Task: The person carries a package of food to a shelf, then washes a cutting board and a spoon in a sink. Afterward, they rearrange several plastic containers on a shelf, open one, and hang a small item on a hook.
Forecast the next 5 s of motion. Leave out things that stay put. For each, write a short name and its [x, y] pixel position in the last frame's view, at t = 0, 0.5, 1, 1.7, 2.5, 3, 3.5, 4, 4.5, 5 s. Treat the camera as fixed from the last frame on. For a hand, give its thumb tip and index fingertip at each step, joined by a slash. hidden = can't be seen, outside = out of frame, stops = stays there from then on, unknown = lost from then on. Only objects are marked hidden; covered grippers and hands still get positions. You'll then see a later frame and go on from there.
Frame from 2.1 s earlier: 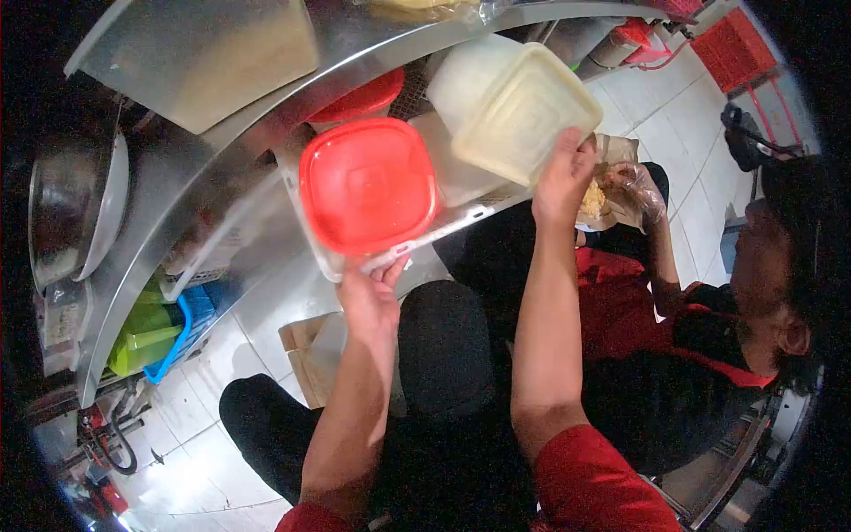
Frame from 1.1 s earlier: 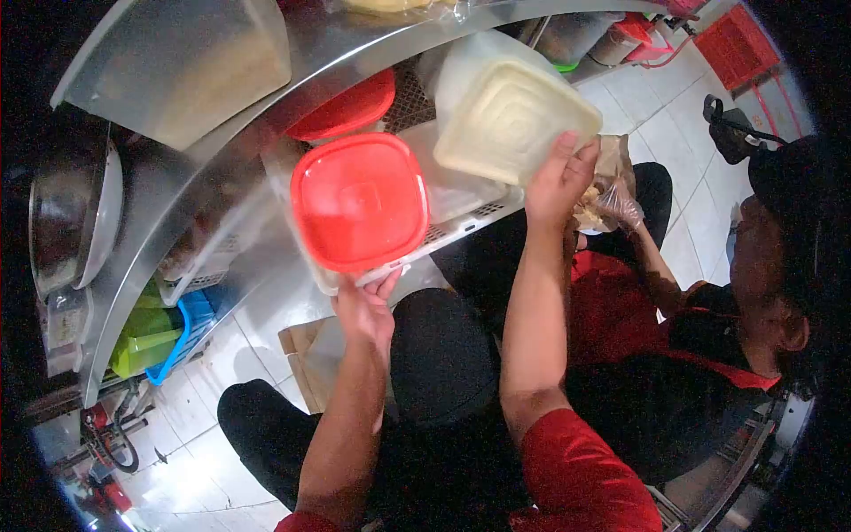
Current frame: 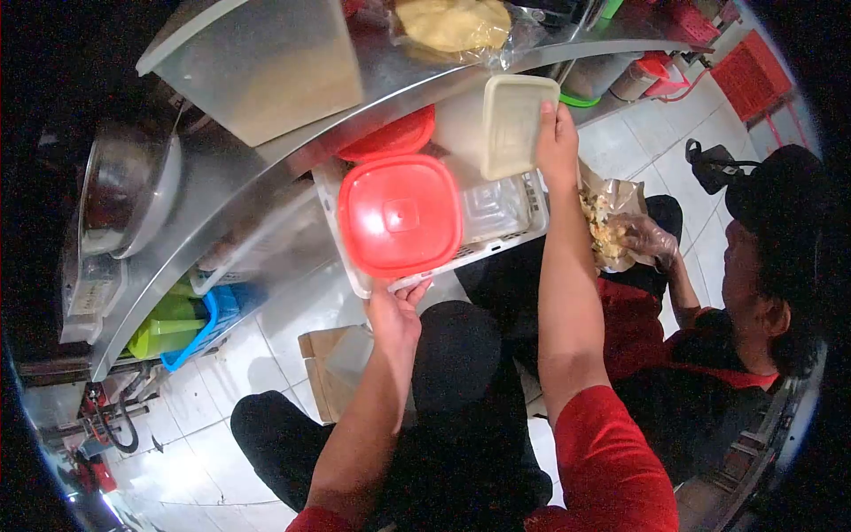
translucent container with cream lid: [503, 128] [505, 119] [500, 107] [478, 110] hidden hidden hidden hidden hidden hidden
white plastic basket holding containers: [436, 206] [447, 206] [446, 200] [445, 196] [427, 173] [417, 161] stops
clear tub of tan powder: [354, 362] [354, 362] [354, 362] [354, 362] hidden hidden [353, 371] [369, 298] [485, 102] hidden
left hand: [383, 267]/[392, 255] [382, 266]/[390, 254] [387, 258]/[394, 245] [379, 242]/[388, 229] unknown
right hand: [546, 105]/[536, 104] [552, 108]/[546, 108] [548, 104]/[540, 112] [530, 84]/[526, 91] unknown

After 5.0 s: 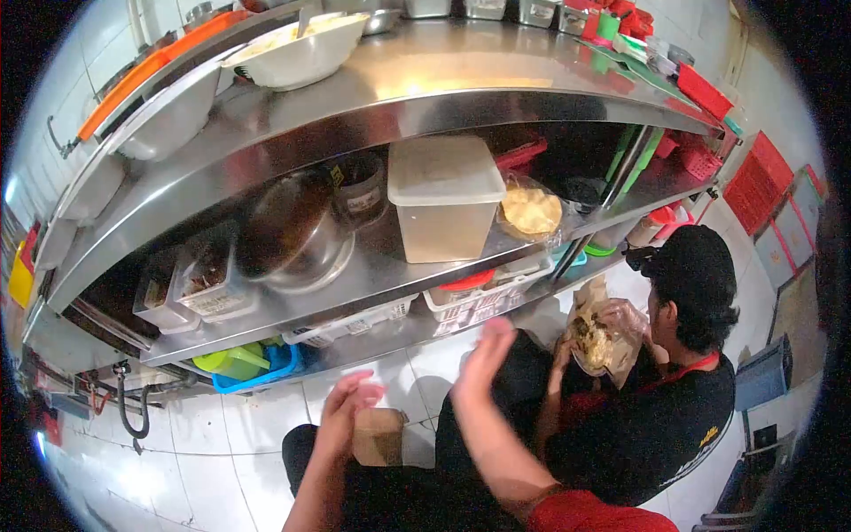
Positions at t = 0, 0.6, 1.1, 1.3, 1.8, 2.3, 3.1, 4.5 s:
clear tub of tan powder: hidden hidden [476, 391] hidden hidden hidden hidden [667, 46]
translucent lid of powder tub: hidden hidden [483, 374] hidden hidden hidden hidden [695, 95]
left hand: [361, 388]/[369, 375] [286, 500]/[292, 478] outside unknown
right hand: [486, 331]/[491, 322] [403, 229]/[484, 187] [433, 498]/[551, 398] unknown

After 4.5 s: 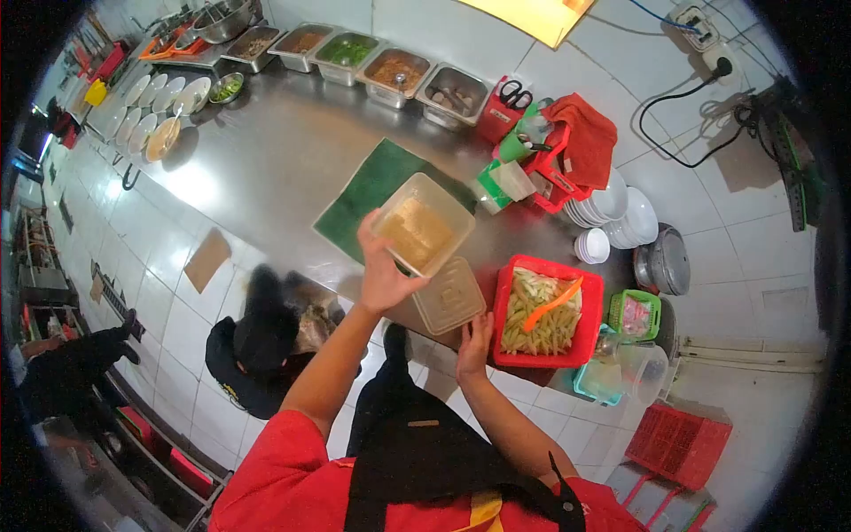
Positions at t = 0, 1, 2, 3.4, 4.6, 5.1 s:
left hand: [433, 274]/[393, 234] outside [165, 497]/[156, 486] [63, 121]/[68, 114] unknown
right hand: [480, 316]/[488, 308] [408, 511]/[404, 503] [178, 499]/[181, 491] [82, 237]/[90, 233] [83, 193]/[92, 197] [77, 236]/[85, 240]

